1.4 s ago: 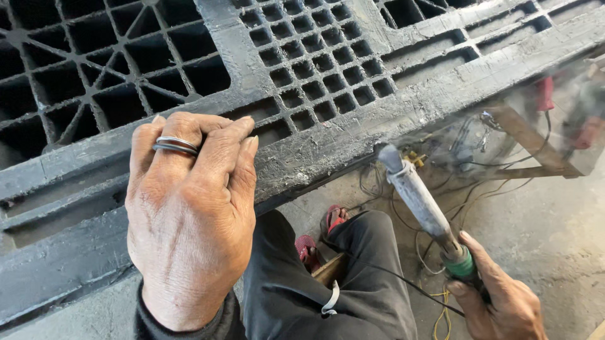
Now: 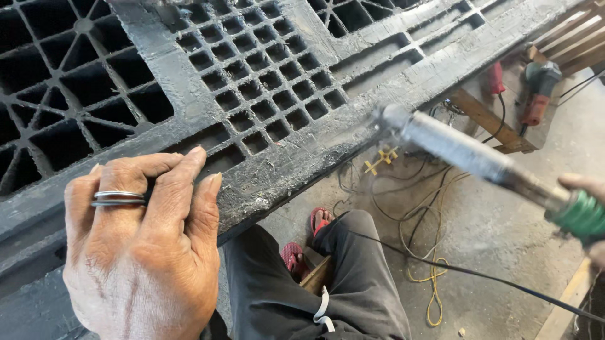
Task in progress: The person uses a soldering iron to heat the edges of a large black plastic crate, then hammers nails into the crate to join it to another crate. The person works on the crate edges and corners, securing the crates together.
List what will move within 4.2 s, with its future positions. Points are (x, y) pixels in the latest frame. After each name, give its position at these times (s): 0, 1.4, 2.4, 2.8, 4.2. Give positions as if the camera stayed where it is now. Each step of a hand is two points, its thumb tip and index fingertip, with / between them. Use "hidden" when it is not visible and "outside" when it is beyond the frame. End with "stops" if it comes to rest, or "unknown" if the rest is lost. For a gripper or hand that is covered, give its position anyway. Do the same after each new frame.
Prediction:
soldering iron with green handle: (510, 177) (491, 227) (503, 228) (506, 231) (501, 214)
left hand: (216, 183)/(192, 155) (592, 303)/(543, 291) outside outside (604, 272)/outside
right hand: (557, 265)/(544, 210) (598, 334)/(564, 232) outside/(586, 240) outside/(584, 240) outside/(576, 234)

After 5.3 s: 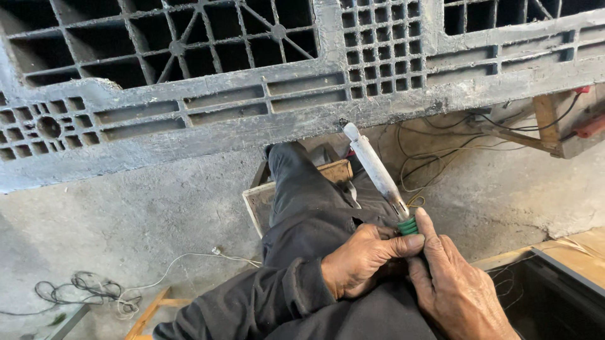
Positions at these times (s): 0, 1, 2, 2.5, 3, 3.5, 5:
soldering iron with green handle: (393, 196) (399, 199) (413, 197) (411, 196) (404, 200) (400, 197) (407, 191)
left hand: (414, 238)/(426, 244) (423, 245)/(433, 252) (434, 241)/(452, 249) (431, 238)/(446, 245) (429, 246)/(438, 251) (423, 238)/(434, 243) (428, 235)/(439, 241)
right hand: (408, 267)/(425, 206) (415, 269)/(432, 209) (445, 273)/(458, 218) (440, 268)/(452, 212) (423, 270)/(437, 210) (422, 265)/(436, 207) (422, 259)/(437, 202)

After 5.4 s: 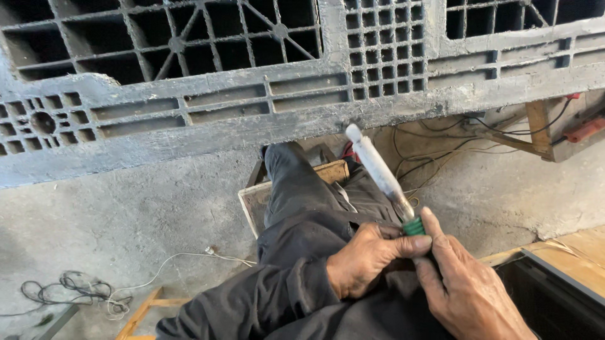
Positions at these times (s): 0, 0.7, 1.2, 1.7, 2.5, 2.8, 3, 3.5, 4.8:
soldering iron with green handle: (398, 196) (407, 200) (411, 199) (407, 203) (403, 200) (401, 198) (408, 198) (399, 203) (399, 198)
left hand: (422, 237)/(432, 243) (429, 245)/(436, 252) (432, 243)/(441, 253) (424, 251)/(437, 255) (421, 247)/(431, 252) (423, 244)/(432, 250) (430, 244)/(440, 244) (423, 249)/(432, 253) (422, 246)/(429, 245)
right hand: (414, 262)/(428, 204) (421, 266)/(438, 214) (430, 272)/(447, 215) (420, 275)/(442, 216) (416, 273)/(435, 212) (417, 268)/(433, 209) (427, 263)/(438, 210) (425, 275)/(436, 218) (415, 265)/(430, 217)

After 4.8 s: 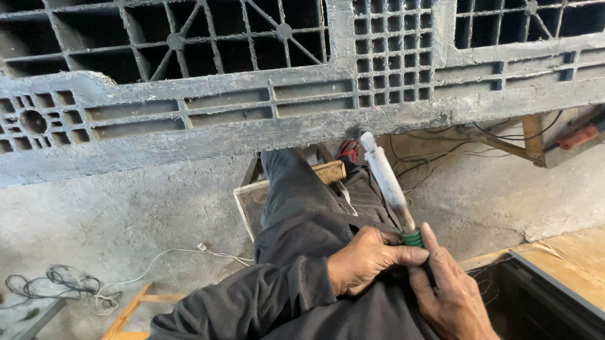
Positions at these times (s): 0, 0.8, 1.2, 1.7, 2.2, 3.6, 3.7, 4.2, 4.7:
soldering iron with green handle: (399, 205) (480, 208) (550, 192) (561, 186) (546, 194) (533, 197) (531, 198) (547, 195) (538, 201)
left hand: (420, 254)/(427, 253) (488, 253)/(481, 256) (563, 203)/(554, 192) (582, 73)/(602, 47) (601, 66)/outside (563, 91)/(593, 66) (563, 92)/(597, 66) stops
right hand: (413, 272)/(429, 225) (460, 257)/(485, 228) (538, 237)/(559, 212) (550, 233)/(584, 206) (538, 241)/(574, 215) (523, 245)/(561, 220) (521, 245)/(559, 219) (540, 242)/(581, 215) (533, 247)/(566, 221)

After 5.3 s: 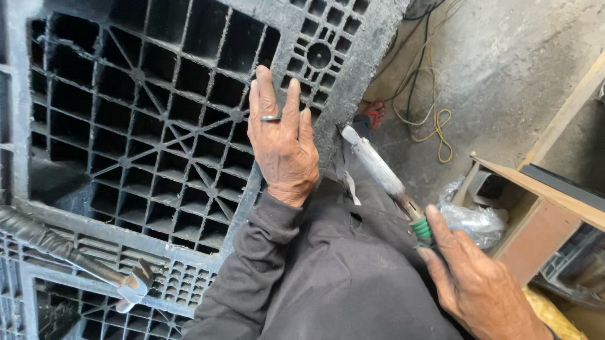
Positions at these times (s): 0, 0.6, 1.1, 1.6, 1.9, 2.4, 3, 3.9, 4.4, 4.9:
right hand: (418, 257)/(431, 203) (434, 266)/(443, 211) (437, 262)/(444, 210) (412, 255)/(425, 210) (413, 251)/(427, 202) (429, 259)/(436, 204) (424, 259)/(436, 204) (429, 254)/(439, 201) (438, 267)/(442, 210) (409, 254)/(423, 211)

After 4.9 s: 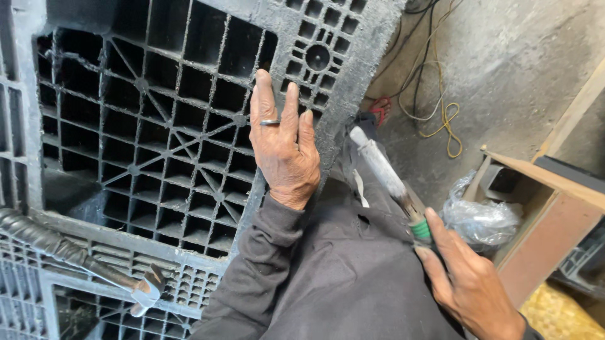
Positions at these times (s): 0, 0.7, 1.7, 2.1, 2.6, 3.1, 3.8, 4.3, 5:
soldering iron with green handle: (404, 197) (386, 194) (387, 191) (395, 193) (413, 158) (452, 121) (489, 68) (496, 68) (482, 91)
left hand: (310, 112)/(295, 82) (301, 112)/(289, 83) (301, 112)/(289, 83) (309, 86)/(305, 53) (329, 31)/outside (341, 12)/outside outside outside outside
right hand: (418, 254)/(431, 209) (403, 238)/(396, 208) (402, 237)/(413, 196) (411, 240)/(420, 199) (426, 213)/(442, 166) (483, 182)/(492, 121) (572, 119)/(547, 47) (578, 129)/(562, 56) (548, 143)/(530, 79)

